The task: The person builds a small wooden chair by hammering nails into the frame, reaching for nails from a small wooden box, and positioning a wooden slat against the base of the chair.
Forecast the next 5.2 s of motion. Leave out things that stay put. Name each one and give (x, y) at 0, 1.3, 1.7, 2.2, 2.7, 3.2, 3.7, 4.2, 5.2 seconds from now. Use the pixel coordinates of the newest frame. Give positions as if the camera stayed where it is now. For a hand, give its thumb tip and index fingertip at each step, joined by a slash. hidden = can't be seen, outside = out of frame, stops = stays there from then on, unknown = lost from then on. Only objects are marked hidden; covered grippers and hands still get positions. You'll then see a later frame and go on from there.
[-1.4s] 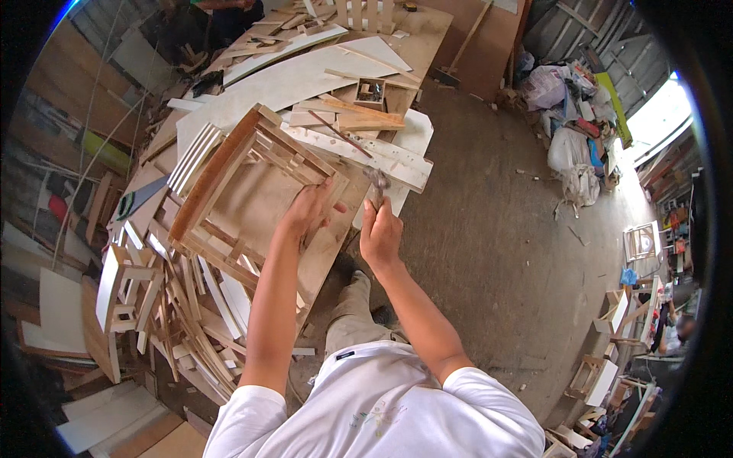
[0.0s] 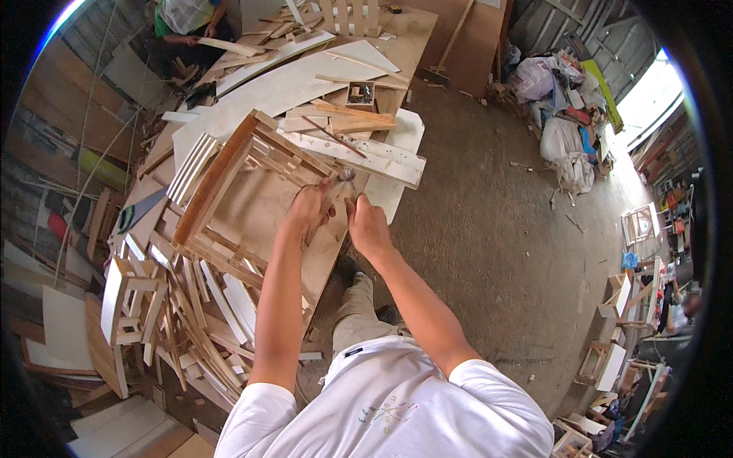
claw hammer with wooden handle: (349, 192) (358, 186) (369, 193) (384, 167) (384, 110) (363, 99) (355, 103) (373, 79) (371, 73)
left hand: (329, 180)/(336, 196) (327, 182)/(336, 200) (312, 184)/(328, 209) (317, 173)/(317, 179) (373, 125)/(372, 122) (366, 113)/(362, 109) (360, 108)/(359, 109) (362, 102)/(364, 105) (367, 112)/(365, 112)
right hand: (348, 203)/(358, 207) (348, 199)/(357, 203) (360, 205)/(367, 205) (378, 174)/(384, 183) (380, 118)/(387, 116) (367, 104)/(367, 98) (364, 106)/(362, 99) (364, 91)/(373, 87) (359, 84)/(372, 87)

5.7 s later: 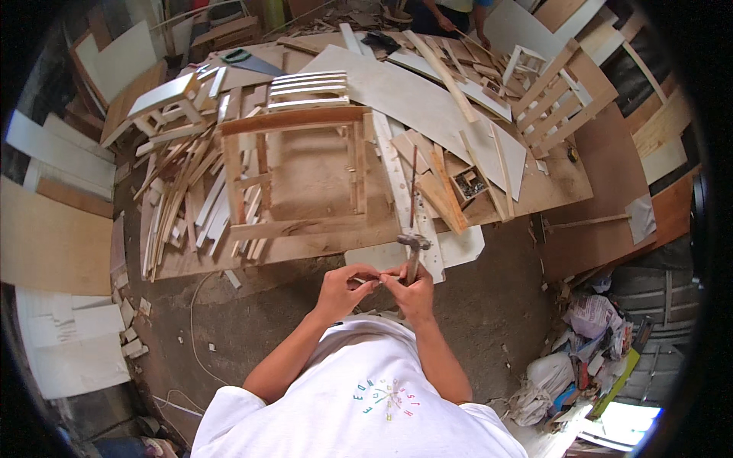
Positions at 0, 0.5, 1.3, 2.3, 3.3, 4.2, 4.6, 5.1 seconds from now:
claw hammer with wooden handle: (412, 259) (325, 307) (288, 296) (260, 269) (250, 275) (245, 269) (243, 265) (250, 274)
small wooden chair frame: (300, 160) (300, 160) (300, 160) (300, 160) (300, 160) (320, 162) stops
small metal nail: (379, 278) (264, 289) (247, 241) (250, 241) hidden hidden hidden hidden
left hand: (372, 284)/(375, 273) (260, 293)/(262, 285) (246, 241)/(242, 239) (250, 244)/(239, 234) (256, 226)/(251, 198) (262, 229)/(268, 218) stops
right hand: (384, 276)/(401, 277) (305, 314)/(313, 319) (272, 294)/(275, 302) (251, 273)/(266, 260) (243, 280)/(260, 266) (238, 277)/(252, 267) (241, 273)/(252, 261) (241, 279)/(258, 267)

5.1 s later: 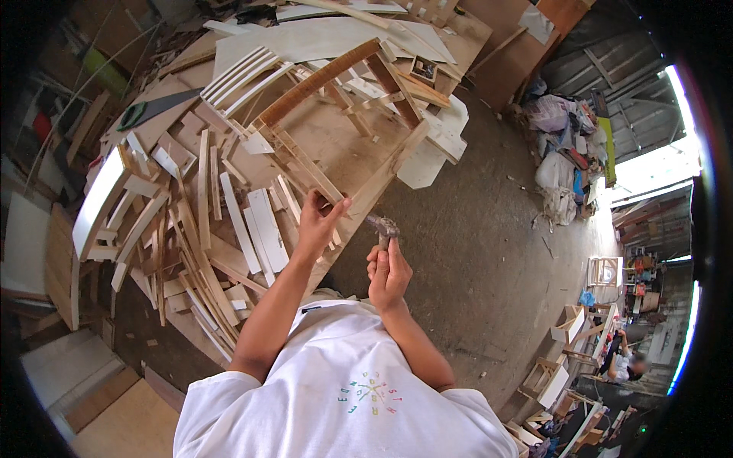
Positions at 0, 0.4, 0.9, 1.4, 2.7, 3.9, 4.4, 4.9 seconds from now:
claw hammer with wooden handle: (384, 238) (379, 230) (380, 225) (380, 227) (371, 228) (372, 227) (369, 229) (375, 228)
right hand: (380, 251)/(384, 226) (381, 247)/(388, 221) (388, 239)/(395, 214) (381, 244)/(392, 218) (377, 241)/(385, 214) stops

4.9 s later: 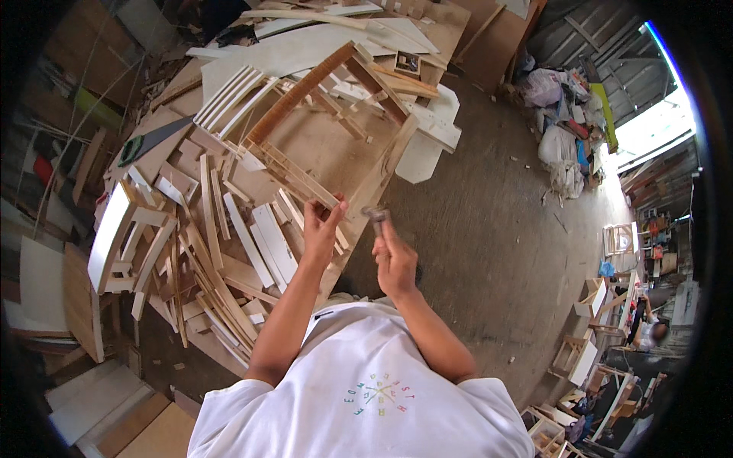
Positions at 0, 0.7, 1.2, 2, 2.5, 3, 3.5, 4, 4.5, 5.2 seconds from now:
claw hammer with wooden handle: (378, 227) (370, 227) (373, 224) (449, 186) (444, 159) (386, 105) (403, 80) (411, 64) (412, 50) (439, 44)
small wooden chair frame: (320, 124) (319, 126) (316, 126) (300, 134) (293, 145) (295, 146) (325, 117) (349, 83) (339, 74) (329, 82)
left hand: (342, 202)/(331, 196) (341, 203)/(327, 199) (338, 203)/(325, 201) (332, 216)/(309, 206) (325, 238)/(310, 238) (273, 192)/(283, 188) (343, 127)/(327, 137) (380, 76)/(358, 82) (277, 142)/(275, 147) (328, 77)/(321, 80)
right hand: (381, 240)/(387, 217) (377, 243)/(382, 217) (372, 240)/(372, 216) (452, 194)/(443, 182) (441, 163)/(440, 169) (377, 119)/(382, 106) (396, 91)/(401, 85) (409, 71)/(405, 70) (406, 70)/(421, 61) (427, 62)/(443, 62)

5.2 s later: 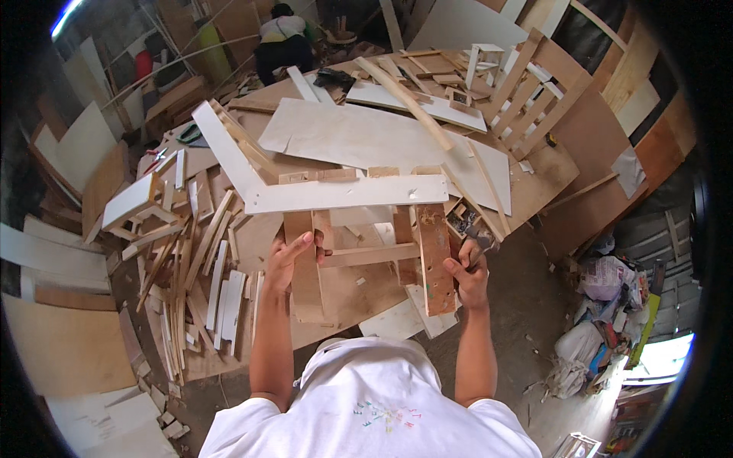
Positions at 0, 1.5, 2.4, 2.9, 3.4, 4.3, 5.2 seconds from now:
claw hammer with wooden handle: (476, 243) (474, 245) (466, 270) (383, 210) (321, 132) (335, 300) (343, 305)
small wooden chair frame: (338, 218) (274, 214) (291, 199) (291, 199) (286, 187) (290, 215) (290, 215)
orange wooden slat: hidden (438, 227) (424, 207) (434, 180) (341, 90) (313, 275) (307, 305)
left hand: (311, 233)/(313, 224) (356, 237)/(333, 222) (363, 264)/(344, 247) (251, 221)/(239, 207) (228, 188)/(225, 173) (262, 316)/(242, 303) (254, 318)/(248, 311)
right hand: (443, 261)/(465, 267) (446, 253)/(456, 248) (434, 262)/(436, 252) (376, 220)/(382, 214) (336, 143)/(344, 135) (367, 285)/(371, 251) (366, 281)/(368, 258)

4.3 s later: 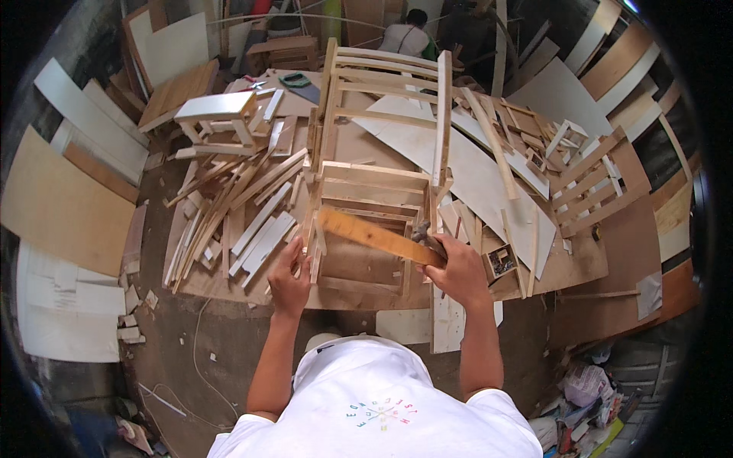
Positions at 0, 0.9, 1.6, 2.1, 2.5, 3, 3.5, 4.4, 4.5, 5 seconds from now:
claw hammer with wooden handle: (433, 243) (429, 258) (456, 273) (454, 276) (452, 275) (451, 277) (428, 289) (419, 304) stops
orange wooden slat: (381, 238) (361, 263) (366, 271) (367, 271) (367, 272) (368, 273) (372, 272) stops
thin red hacksaw blade: (457, 229) (457, 229) (457, 229) (457, 229) (457, 229) (457, 229) (457, 229) (460, 247) (457, 245) (469, 260)
left hand: (307, 258)/(297, 237) (298, 257)/(294, 248) (292, 259)/(291, 252) (290, 258)/(290, 253) (291, 256)/(290, 256) (392, 263)/(396, 248) (412, 279)/(422, 261) stops
right hand: (420, 268)/(436, 242) (418, 267)/(428, 248) (434, 274)/(437, 271) (432, 275)/(436, 272) (432, 272)/(433, 268) (431, 274)/(434, 269) (424, 297)/(424, 295) (441, 273)/(445, 278) (441, 272)/(444, 274) (441, 312)/(438, 295)

